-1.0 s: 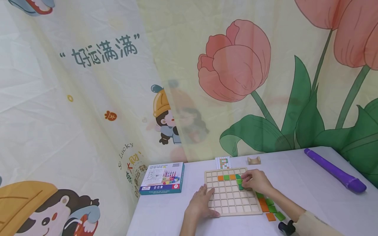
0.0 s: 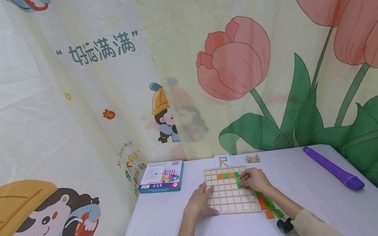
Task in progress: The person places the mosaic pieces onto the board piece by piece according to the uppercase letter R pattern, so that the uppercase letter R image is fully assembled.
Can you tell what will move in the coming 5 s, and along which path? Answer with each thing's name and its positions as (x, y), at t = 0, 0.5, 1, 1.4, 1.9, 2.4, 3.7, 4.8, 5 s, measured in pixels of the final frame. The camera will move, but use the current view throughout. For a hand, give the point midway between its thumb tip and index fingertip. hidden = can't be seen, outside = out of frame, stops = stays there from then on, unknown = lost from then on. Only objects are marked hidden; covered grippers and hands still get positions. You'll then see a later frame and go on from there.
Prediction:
orange square tile: (261, 181) (261, 181) (261, 181) (261, 181) (262, 181) (249, 180) (234, 186) stops
right hand: (240, 182) (251, 182) (257, 182) (260, 181) (261, 180) (249, 176) (233, 183) (255, 184) (256, 188)

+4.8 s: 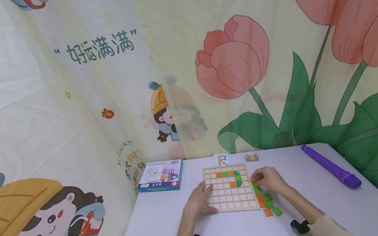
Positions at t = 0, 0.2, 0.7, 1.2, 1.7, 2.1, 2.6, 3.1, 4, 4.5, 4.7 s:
green square tile: (256, 186) (256, 186) (256, 186) (257, 186) (245, 180) (230, 181) (225, 182) stops
thin wooden pick-up stick: hidden hidden hidden (260, 178) (247, 174) (232, 175) hidden hidden (253, 173) (256, 174) (256, 174)
right hand: (254, 183) (255, 186) (255, 186) (255, 184) (244, 178) (229, 179) (223, 179) (225, 180) (248, 177) (254, 179) (254, 178)

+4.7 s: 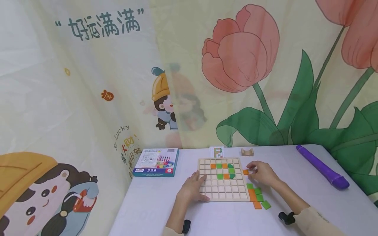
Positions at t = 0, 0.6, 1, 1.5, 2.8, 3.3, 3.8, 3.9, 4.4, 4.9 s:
orange square tile: (246, 172) (246, 172) (241, 168) (220, 173) (213, 176) stops
thin wooden pick-up stick: (250, 169) (250, 167) (247, 164) (225, 166) hidden hidden hidden hidden (254, 178) (253, 174)
right hand: (248, 173) (246, 171) (241, 166) (220, 169) (217, 173) (232, 171) (246, 181) (247, 183) (248, 185) (246, 179)

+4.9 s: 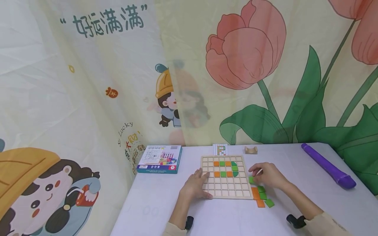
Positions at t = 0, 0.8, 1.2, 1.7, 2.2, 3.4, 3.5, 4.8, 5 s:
green square tile: (252, 180) (234, 170) (228, 169) (221, 167) (217, 168) stops
thin wooden pick-up stick: (258, 172) (241, 164) (235, 162) (228, 161) (222, 162) hidden hidden hidden hidden
right hand: (251, 177) (234, 167) (228, 166) (221, 164) (217, 166) (230, 164) (232, 164) (257, 186) (260, 189)

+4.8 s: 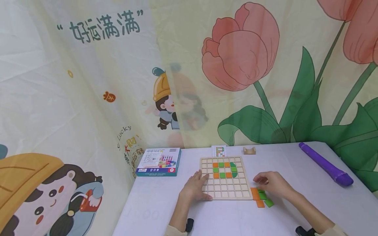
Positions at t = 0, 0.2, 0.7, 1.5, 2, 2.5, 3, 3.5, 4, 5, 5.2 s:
green square tile: (260, 190) (260, 190) (261, 188) (248, 182) (240, 180) (230, 180) (225, 179) (221, 180) (217, 181) stops
thin wooden pick-up stick: hidden hidden (266, 180) (254, 174) (246, 172) (236, 172) (230, 172) (226, 173) (221, 174) hidden hidden
right hand: (256, 186) (259, 189) (259, 185) (246, 178) (238, 176) (229, 175) (224, 175) (220, 177) (216, 179) (223, 176) (227, 175)

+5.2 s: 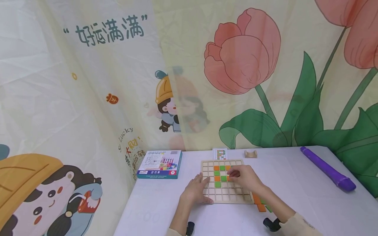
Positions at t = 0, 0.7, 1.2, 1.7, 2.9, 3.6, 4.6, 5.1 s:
orange square tile: (255, 195) (255, 195) (255, 195) (255, 192) (225, 183) stops
right hand: (228, 177) (249, 186) (256, 195) (252, 189) (225, 181) (224, 181) (248, 186) (254, 201)

